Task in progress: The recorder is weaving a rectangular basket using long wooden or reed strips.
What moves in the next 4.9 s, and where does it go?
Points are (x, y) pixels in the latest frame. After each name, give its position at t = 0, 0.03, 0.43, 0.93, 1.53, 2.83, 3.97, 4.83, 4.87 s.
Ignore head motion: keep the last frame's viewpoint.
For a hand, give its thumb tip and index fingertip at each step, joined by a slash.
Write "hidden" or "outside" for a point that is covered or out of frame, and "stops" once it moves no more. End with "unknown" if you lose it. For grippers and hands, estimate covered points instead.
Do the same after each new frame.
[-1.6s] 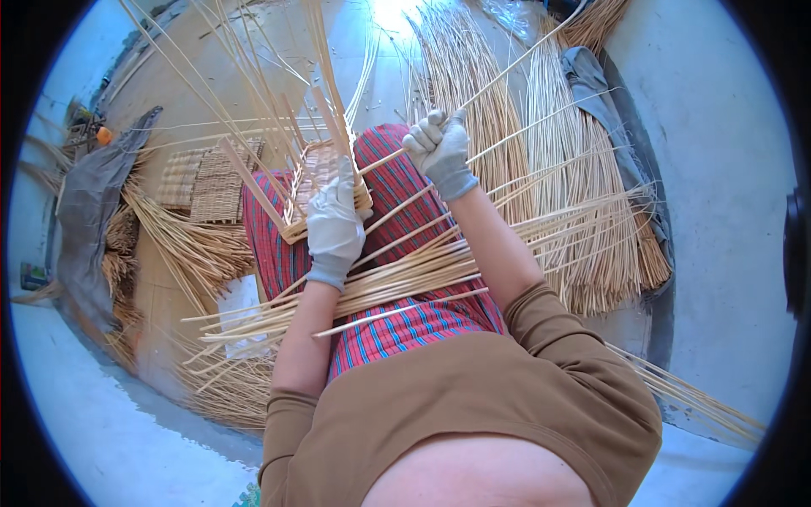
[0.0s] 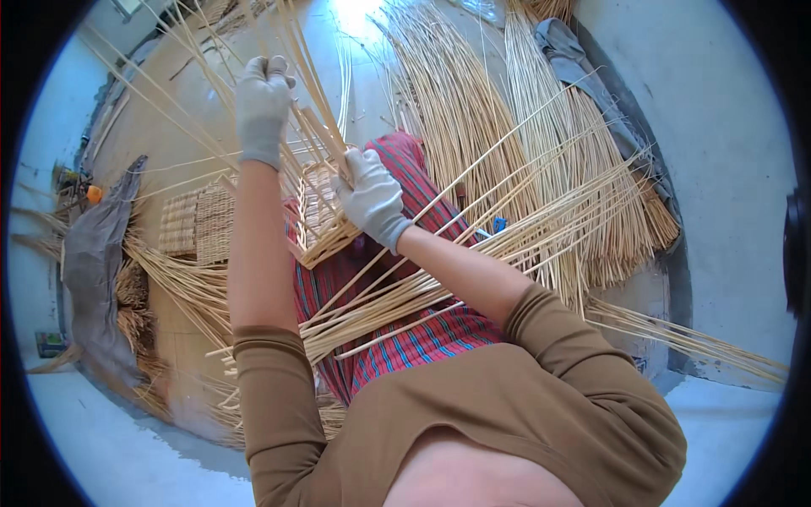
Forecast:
rectangular woven basket: (322, 213) (320, 212) (329, 210) (331, 205) (341, 201) stops
long pale reed strip: hidden hidden hidden hidden hidden (416, 283) (427, 155) (477, 227) (479, 226)
long pale reed strip: (456, 180) (456, 180) (456, 180) (456, 180) (375, 247) (367, 253) stops
left hand: (299, 61)/(302, 74) (295, 57)/(299, 69) (291, 113)/(264, 82) (293, 225)/(296, 229) (326, 304)/(316, 285) (347, 328)/(341, 320) (326, 267)/(325, 263) (313, 261)/(294, 241) (313, 261)/(294, 242)
right hand: (341, 170)/(351, 156) (341, 172)/(349, 159) (350, 165)/(349, 158) (347, 195)/(351, 155) (401, 235)/(402, 219) (430, 274)/(429, 261) (435, 146)/(437, 136) (469, 235)/(476, 223) (469, 235)/(476, 226)

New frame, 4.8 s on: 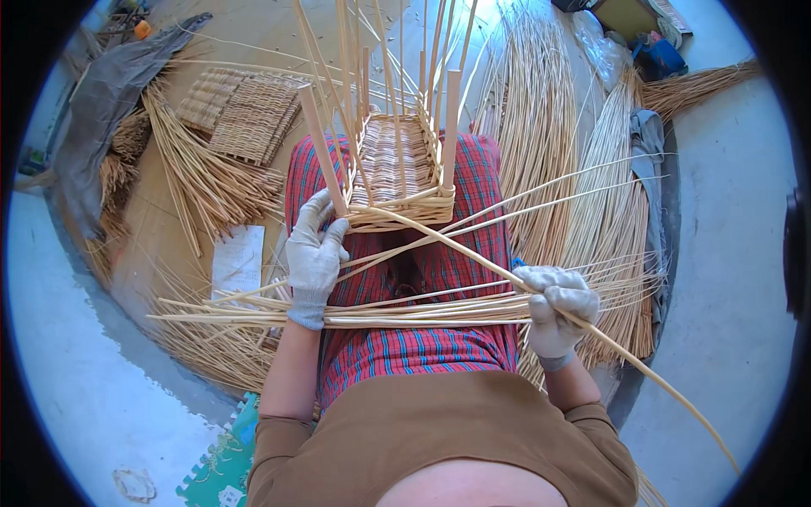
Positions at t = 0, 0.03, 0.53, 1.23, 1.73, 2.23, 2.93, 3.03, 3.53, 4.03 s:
rectangular woven basket: (395, 171) (395, 171) (394, 171) (400, 165) (386, 159) (396, 162) (392, 168) (393, 164) (385, 160) (382, 153)
long pale reed strip: (539, 292) (540, 292) (547, 279) (525, 135) (319, 54) (346, 31) (554, 191) (552, 187) (585, 175) (585, 175)
left hand: (343, 223)/(331, 191) (343, 223)/(331, 191) (339, 223)/(330, 195) (397, 196)/(394, 204) (371, 175)/(376, 195) (380, 165)/(387, 187) (398, 180)/(383, 205) (401, 181)/(386, 204) (394, 192)/(401, 165) (402, 206)/(404, 170)
right hand: (532, 298)/(549, 296) (532, 298)/(547, 297) (528, 280)/(545, 277) (519, 130)/(529, 124) (325, 75)/(352, 37) (345, 62)/(365, 14) (521, 197)/(467, 205) (528, 189)/(473, 198) (402, 152)/(407, 140) (390, 109)/(391, 127)

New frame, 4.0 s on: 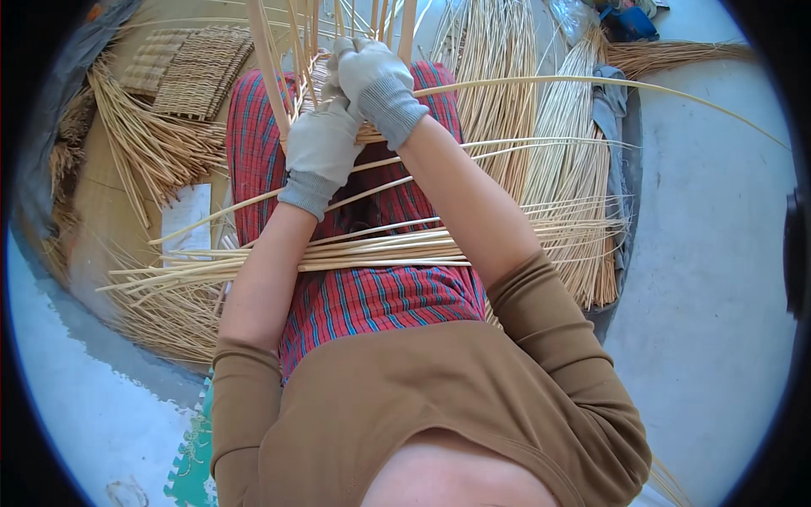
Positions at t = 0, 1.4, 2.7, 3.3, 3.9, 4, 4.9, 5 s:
rectangular woven basket: (332, 91) (354, 105) (355, 100) (354, 103) (347, 103) (351, 102) stops
long pale reed strip: (374, 165) (357, 359) (534, 145) outside (398, 4) (571, 74) (590, 99) (590, 99)
left hand: (355, 141)/(356, 104) (297, 166)/(274, 130) (334, 154)/(317, 130) (334, 133)/(321, 129) (331, 134)/(317, 132) (335, 127)/(315, 134) (374, 118)/(378, 119) (372, 116)/(374, 124)
right hand: (343, 40)/(343, 61) (267, 317)/(260, 281) (415, 131)/(436, 136) (335, 52)/(315, 5) (398, 68)/(393, 50) (470, 104)/(455, 94) (507, 64)/(509, 56) outside

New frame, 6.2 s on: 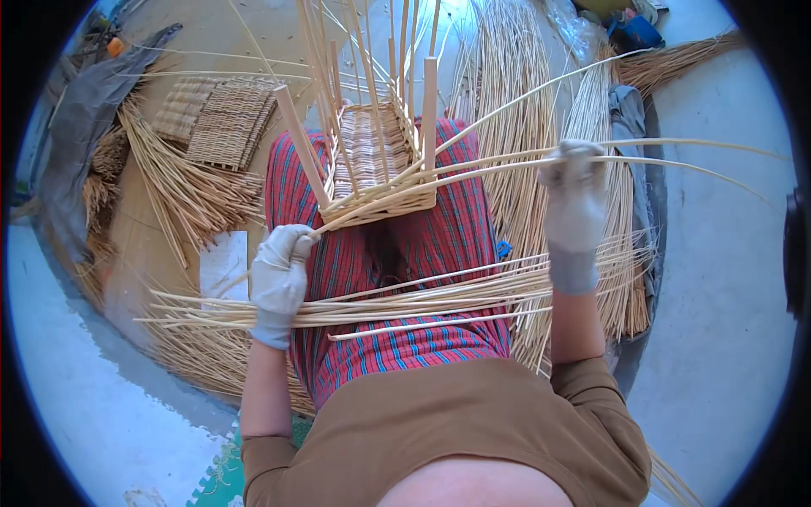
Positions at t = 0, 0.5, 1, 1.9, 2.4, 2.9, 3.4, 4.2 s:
long pale reed strip: (488, 170) (501, 190) (416, 236) (539, 166) (543, 191) (338, 25) (555, 168) (632, 143)
long pale reed strip: (424, 280) (424, 280) (424, 280) (424, 280) (424, 280) (424, 280) (424, 280) (427, 378)
left hand: (315, 238)/(319, 236) (363, 251)/(364, 241) (254, 264)/(251, 254) (322, 215)/(307, 189) (353, 186)/(341, 163) (366, 169)/(372, 190) (378, 158)/(350, 133) (272, 220)/(261, 193)
right hand: (578, 152)/(560, 147) (474, 196)/(478, 185) (423, 289)/(427, 280) (563, 159)/(560, 153) (535, 185)/(538, 183) (336, 58)/(324, 11) (503, 176)/(488, 162) (352, 352)/(318, 321)

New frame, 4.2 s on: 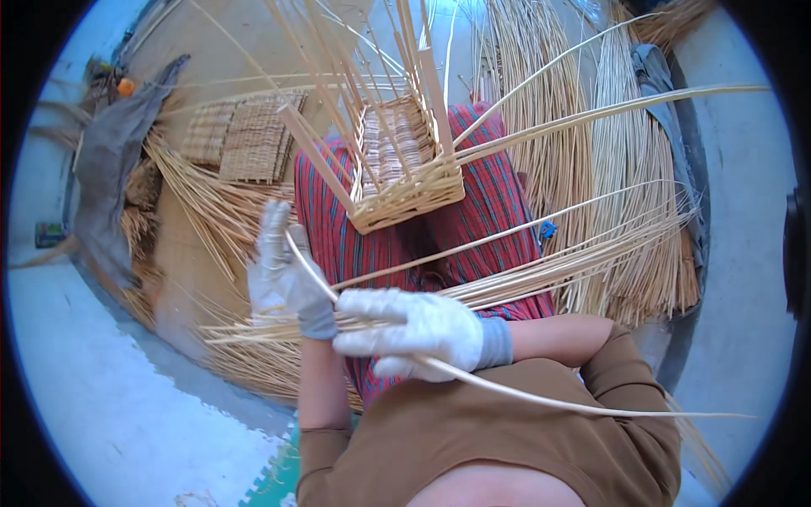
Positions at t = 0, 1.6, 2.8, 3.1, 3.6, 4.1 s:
rectangular woven basket: (399, 162) (401, 154) (399, 158) (399, 149) (401, 165) (396, 185)
long pale reed strip: (463, 376) (559, 114) (640, 121) (655, 101) stops
left hand: (303, 231)/(289, 206) (390, 200)/(374, 191) (335, 178)/(327, 169) (422, 163)/(425, 167) (397, 175)/(379, 157) (448, 312)/(443, 292)
right hand: (387, 354)/(351, 326) (439, 159)/(439, 130) (511, 132)/(521, 119) (474, 92)/(485, 52) (558, 297)/(547, 271) (532, 242)/(532, 239)

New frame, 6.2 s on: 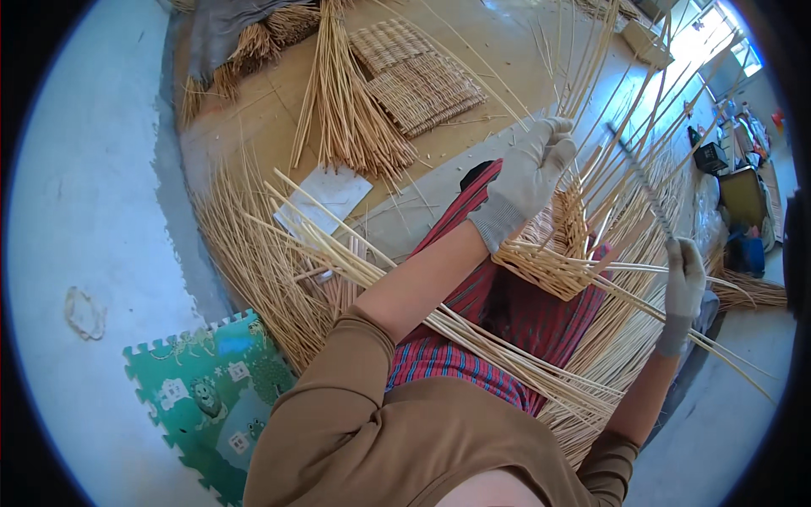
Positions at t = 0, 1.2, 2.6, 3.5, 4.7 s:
rectangular woven basket: (551, 241) (542, 228) (533, 220) (528, 218) (523, 224)
small white tape measure: (678, 253) (663, 235) (535, 369) stops
long pale reed strip: (692, 276) (692, 276) (680, 273) (684, 322) (691, 309)
left hand: (572, 146)/(569, 133) (549, 147)/(556, 142) (550, 284)/(592, 241) (545, 281)/(582, 228) (680, 206)/(679, 142)
right hand: (676, 243)/(673, 246) (652, 230)/(644, 206) (656, 263)/(664, 249) (634, 301)/(641, 299) (580, 226)/(591, 230)

